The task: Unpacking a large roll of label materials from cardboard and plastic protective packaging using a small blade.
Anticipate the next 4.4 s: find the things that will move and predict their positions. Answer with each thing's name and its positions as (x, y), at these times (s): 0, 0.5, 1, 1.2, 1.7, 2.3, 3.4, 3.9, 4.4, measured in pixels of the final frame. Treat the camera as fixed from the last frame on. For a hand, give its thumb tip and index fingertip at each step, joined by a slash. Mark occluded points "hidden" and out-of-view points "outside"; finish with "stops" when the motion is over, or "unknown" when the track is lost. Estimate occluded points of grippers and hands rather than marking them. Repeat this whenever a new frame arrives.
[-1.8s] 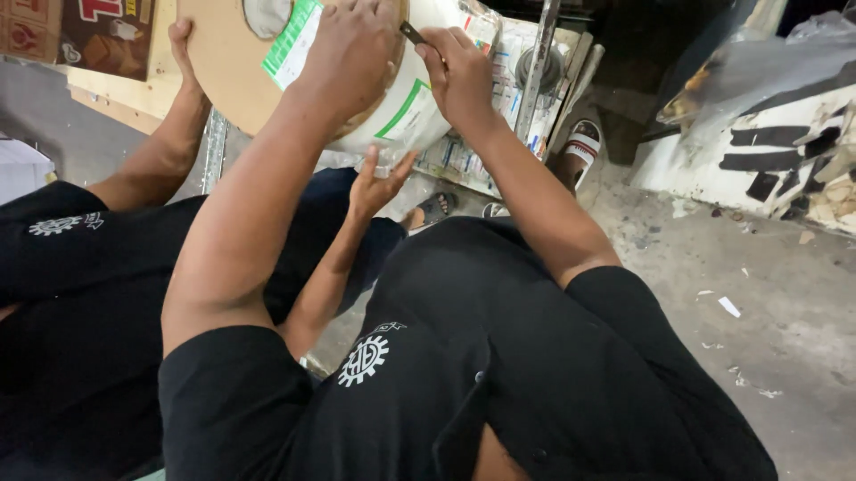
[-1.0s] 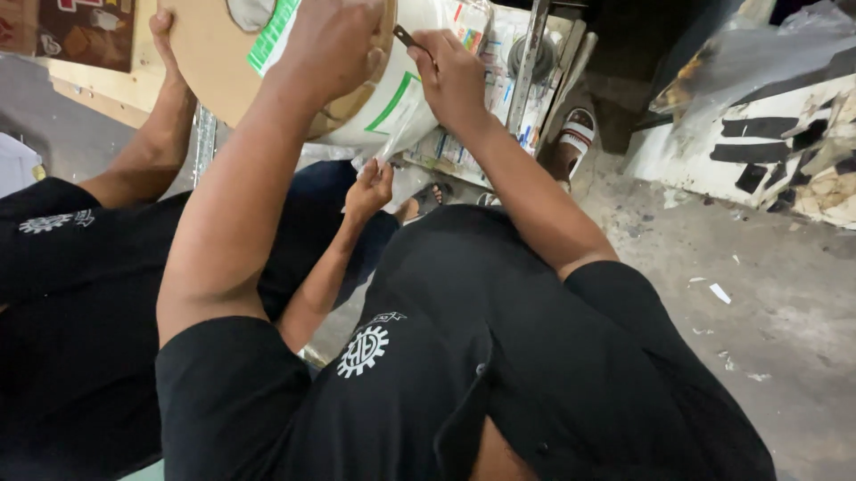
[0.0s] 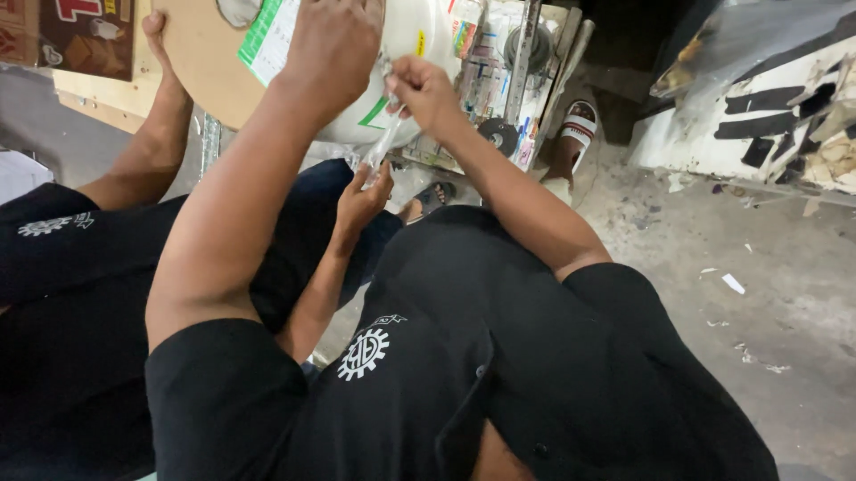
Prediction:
small metal blade: (409, 36) (416, 32) outside outside outside (403, 8) outside outside outside
left hand: (362, 45)/(362, 25) (354, 36)/(346, 21) (333, 29)/(342, 3) (335, 26)/(344, 1) outside outside outside outside outside
right hand: (392, 78)/(389, 76) (416, 47)/(418, 51) outside outside outside (414, 24)/(409, 30) outside outside outside

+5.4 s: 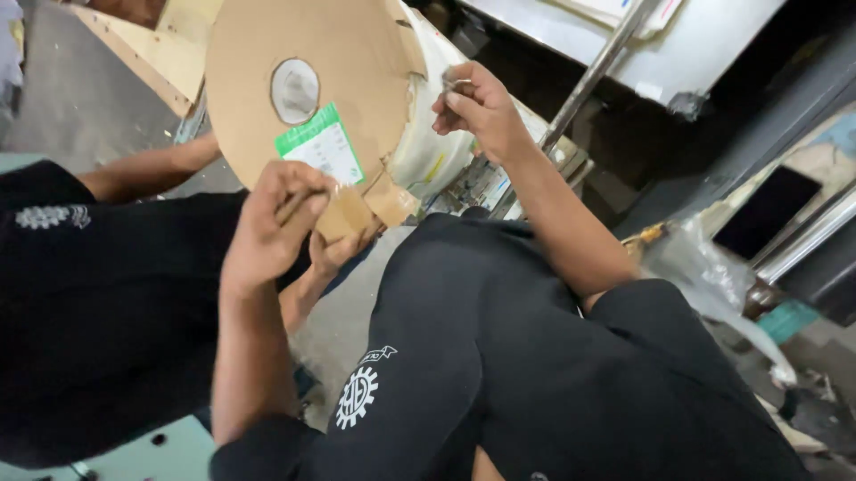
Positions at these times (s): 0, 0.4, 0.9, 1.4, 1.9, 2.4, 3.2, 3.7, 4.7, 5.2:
small metal blade: (455, 86) (454, 73) (453, 57) (453, 40) (461, 52) (456, 38) (460, 33) (460, 43) hidden hidden
brown cardboard tab: (344, 214) (363, 273) (350, 256) (345, 223) (344, 230) (290, 242) (441, 190) (396, 213) (395, 228) (373, 292)
left hand: (329, 205)/(324, 192) (352, 262)/(362, 249) (328, 234)/(324, 222) (317, 214)/(323, 191) (313, 213)/(322, 193) (281, 212)/(296, 220) (455, 175)/(418, 156) (417, 207)/(396, 190) (415, 214)/(388, 198) (387, 270)/(374, 263)
right hand: (451, 95)/(446, 83) (428, 92)/(430, 40) (437, 68)/(434, 46) (439, 50)/(434, 31) (448, 52)/(438, 29) (445, 39)/(434, 25) (455, 34)/(460, 29) (448, 79)/(450, 39) unknown

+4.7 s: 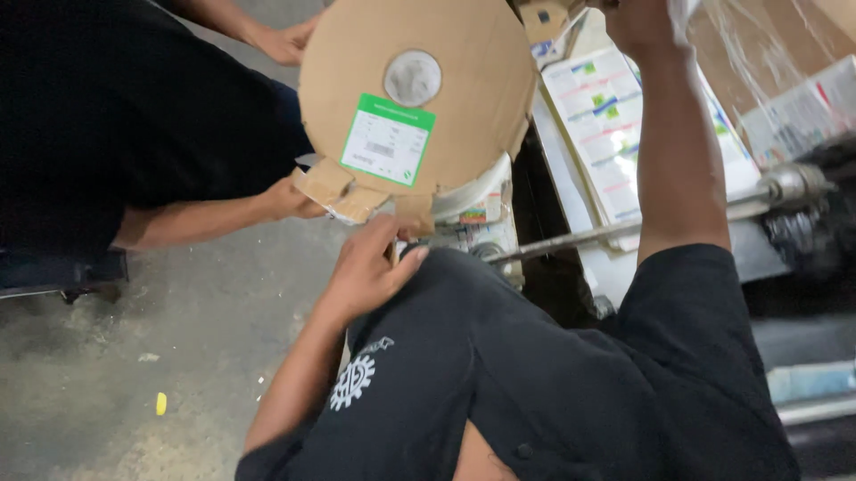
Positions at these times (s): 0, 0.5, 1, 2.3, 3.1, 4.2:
brown cardboard tab: (396, 251) (324, 276) (317, 231) (354, 259) hidden hidden
clear tape strip with cardboard scraps: hidden hidden outside (3, 173) (3, 173) (97, 390)
left hand: (419, 255)/(410, 227) (352, 269)/(344, 254) (341, 224)/(342, 214) (342, 215)/(362, 219) (379, 224)/(384, 227) (370, 246)/(384, 240)

